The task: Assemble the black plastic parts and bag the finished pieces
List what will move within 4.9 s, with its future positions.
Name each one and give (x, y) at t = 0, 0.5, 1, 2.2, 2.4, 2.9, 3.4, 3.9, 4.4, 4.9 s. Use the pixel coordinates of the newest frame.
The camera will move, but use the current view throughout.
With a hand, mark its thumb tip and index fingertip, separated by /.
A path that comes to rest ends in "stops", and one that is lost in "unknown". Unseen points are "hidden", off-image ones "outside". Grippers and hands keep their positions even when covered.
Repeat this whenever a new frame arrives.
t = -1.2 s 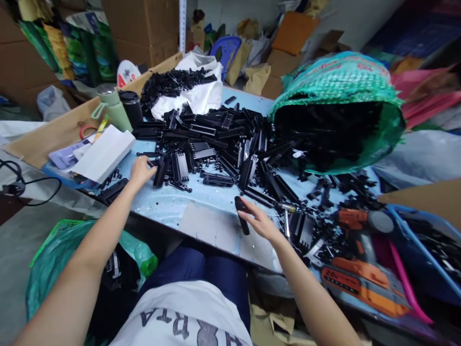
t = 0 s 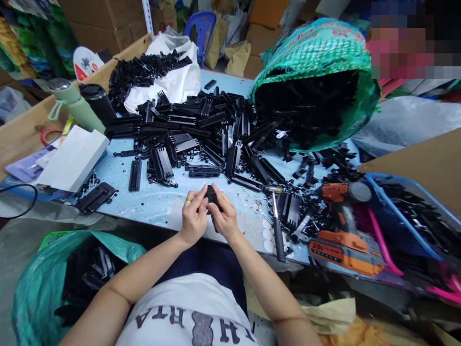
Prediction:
black plastic base plate: (214, 205) (211, 209) (208, 210) (201, 211) (201, 211) (192, 215) (202, 218) (198, 212) stops
short black plastic link: (206, 197) (198, 216) hidden hidden hidden hidden hidden hidden hidden hidden
long black plastic arm: hidden hidden hidden hidden hidden (243, 207) (226, 231) (220, 228) (222, 222) (220, 222)
left hand: (204, 200)/(207, 185) (196, 205)/(191, 192) (211, 217)/(222, 211) (216, 217)/(221, 211) (215, 219)/(220, 212) (227, 209)/(229, 199) (220, 220)/(223, 211) (219, 236)/(217, 214) (217, 229)/(214, 206) (217, 228)/(213, 213)
right hand: (209, 203)/(209, 183) (221, 181)/(219, 167) (257, 124)/(267, 118) (285, 133)/(292, 133) (294, 148)/(292, 144) (270, 183)/(248, 186) (230, 237)/(232, 231) (225, 233)/(231, 228) (226, 227)/(232, 224) (226, 225)/(231, 222)

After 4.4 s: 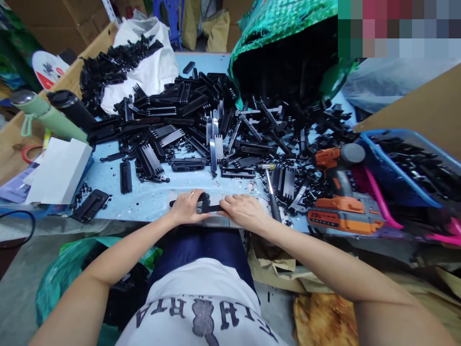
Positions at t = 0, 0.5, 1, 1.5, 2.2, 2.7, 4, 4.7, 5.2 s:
black plastic base plate: (189, 202) (190, 205) (195, 203) (195, 203) (195, 203) (193, 204) (180, 209) stops
smartphone: hidden hidden hidden hidden hidden hidden hidden (66, 160) (31, 149)
folded white cardboard sheet: (59, 171) (59, 171) (59, 171) (59, 171) (59, 171) (59, 171) (59, 171) (24, 167) (9, 174)
left hand: (211, 216)/(206, 195) (212, 215)/(206, 202) (203, 175)/(204, 168) (187, 149)/(189, 149) (174, 203)/(177, 198) (186, 210)/(189, 201) (108, 181)/(106, 177) (73, 171)/(63, 174) (25, 158)/(33, 161)
right hand: (219, 213)/(226, 209) (218, 211)/(224, 207) (214, 185)/(218, 185) (217, 183)/(215, 181) (211, 199)/(210, 201) (212, 201)/(210, 201) (234, 226)/(229, 216) (199, 203)/(197, 206) (192, 200)/(193, 201)

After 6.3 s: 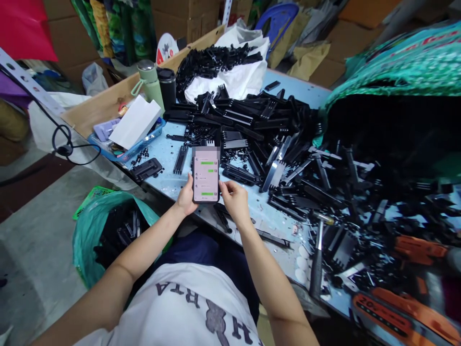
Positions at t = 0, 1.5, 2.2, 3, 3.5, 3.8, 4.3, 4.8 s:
smartphone: (206, 174) (168, 164) (148, 122) (129, 131) stops
folded white cardboard sheet: (135, 122) (135, 122) (135, 122) (101, 114) (107, 115) (125, 120) (124, 126) (117, 118)
left hand: (190, 173)/(207, 171) (151, 165)/(184, 162) (156, 120)/(155, 125) (137, 126)/(130, 114) (106, 118)/(92, 111) (131, 134)/(128, 134) (109, 135)/(101, 132) (124, 145)/(131, 138)
right hand: (218, 182)/(217, 188) (227, 198)/(227, 203) (229, 201)/(229, 207) (226, 200)/(226, 206) (226, 205)/(226, 209) (221, 205)/(222, 210) (225, 206)/(226, 210) (219, 207)/(220, 211)

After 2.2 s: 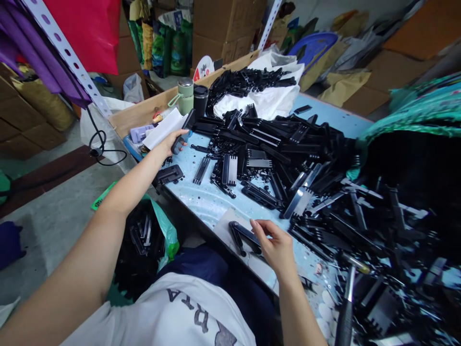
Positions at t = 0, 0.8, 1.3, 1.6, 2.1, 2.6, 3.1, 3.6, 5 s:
smartphone: (183, 133) (164, 138) (165, 139) (165, 139) (165, 139) (165, 139) (165, 139) (165, 139) hidden
folded white cardboard sheet: (164, 129) (143, 120) (147, 121) (161, 127) (160, 133) (157, 125) (157, 124) (157, 121) (168, 130)
left hand: (188, 131)/(186, 135) (170, 134)/(165, 123) (145, 123)/(134, 116) (163, 140)/(160, 139) (145, 138)/(137, 135) (155, 149)/(162, 143) (158, 149)/(165, 137) (158, 153)/(154, 153) (241, 219)/(239, 216)
right hand: (252, 224)/(251, 229) (248, 221)/(246, 227) (247, 226)/(246, 231) (242, 226)/(241, 230) (247, 227)/(246, 232) (240, 227)/(240, 231) (239, 228)/(238, 232) (233, 225)/(233, 229) (255, 233)/(245, 232)

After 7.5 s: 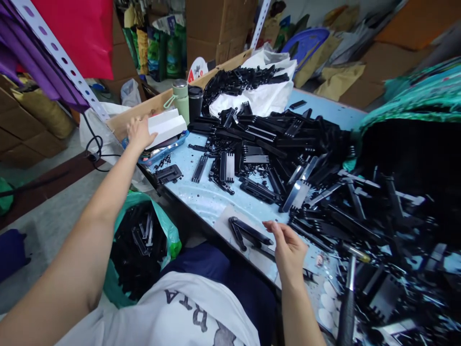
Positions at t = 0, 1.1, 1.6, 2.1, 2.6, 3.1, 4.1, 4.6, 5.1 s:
black plastic base plate: (251, 232) (257, 235) (256, 252) (273, 241) (263, 205) stops
long black plastic arm: (277, 260) (279, 257) (283, 275) (296, 260) hidden hidden hidden hidden hidden
black plastic base plate: hidden (308, 198) (308, 198) (308, 198) (304, 212) (275, 225) (264, 244) (301, 242) (277, 231)
short black plastic link: (197, 148) (197, 148) (197, 148) (197, 148) (195, 147) (213, 162) (247, 198) (278, 231) (262, 220)
left hand: (159, 135)/(147, 121) (246, 235)/(254, 226) (266, 245)/(250, 246) (269, 271)/(283, 244) (209, 156)/(210, 148) (220, 165)/(219, 159) (277, 214)/(286, 203) (282, 241)/(295, 229) (266, 227)/(274, 216)
right hand: (272, 226)/(266, 227) (281, 254)/(288, 244) (293, 290)/(298, 284) (283, 219)/(284, 205) (305, 205)/(298, 197) (274, 232)/(273, 221) (269, 249)/(261, 230) (288, 246)/(291, 222) (272, 235)/(276, 216)

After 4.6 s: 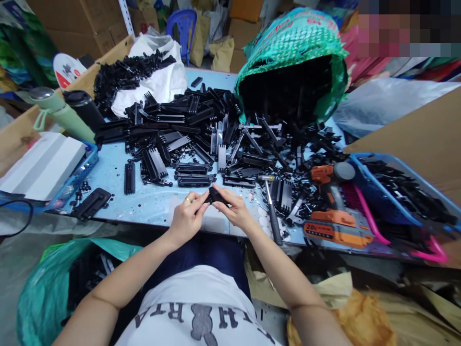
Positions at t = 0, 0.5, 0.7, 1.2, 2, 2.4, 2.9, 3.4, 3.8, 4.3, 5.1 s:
black plastic base plate: (218, 198) (206, 198) (211, 212) (201, 209) (197, 210) (193, 211) (193, 210) (198, 209) stops
short black plastic link: (207, 197) (199, 194) hidden hidden hidden hidden hidden (190, 220) stops
long black plastic arm: hidden hidden hidden (277, 141) (218, 229) (220, 222) (221, 217) (221, 216) (227, 218) stops
left hand: (207, 205)/(212, 191) (196, 200)/(200, 187) (203, 212)/(212, 199) (196, 209)/(203, 201) (218, 221)/(217, 206) (216, 230)/(211, 212) (214, 220)/(211, 207) (200, 170)/(206, 165) (192, 157)/(193, 157) (197, 158)/(200, 155) (178, 207)/(179, 203)
right hand: (213, 206)/(209, 186) (203, 204)/(202, 186) (232, 182)/(231, 173) (284, 159)/(285, 153) (227, 229)/(232, 224) (227, 226)/(232, 220) (226, 220)/(230, 215) (226, 221)/(229, 216) (265, 186)/(261, 183) (260, 186)/(256, 186) (228, 204)/(225, 202)

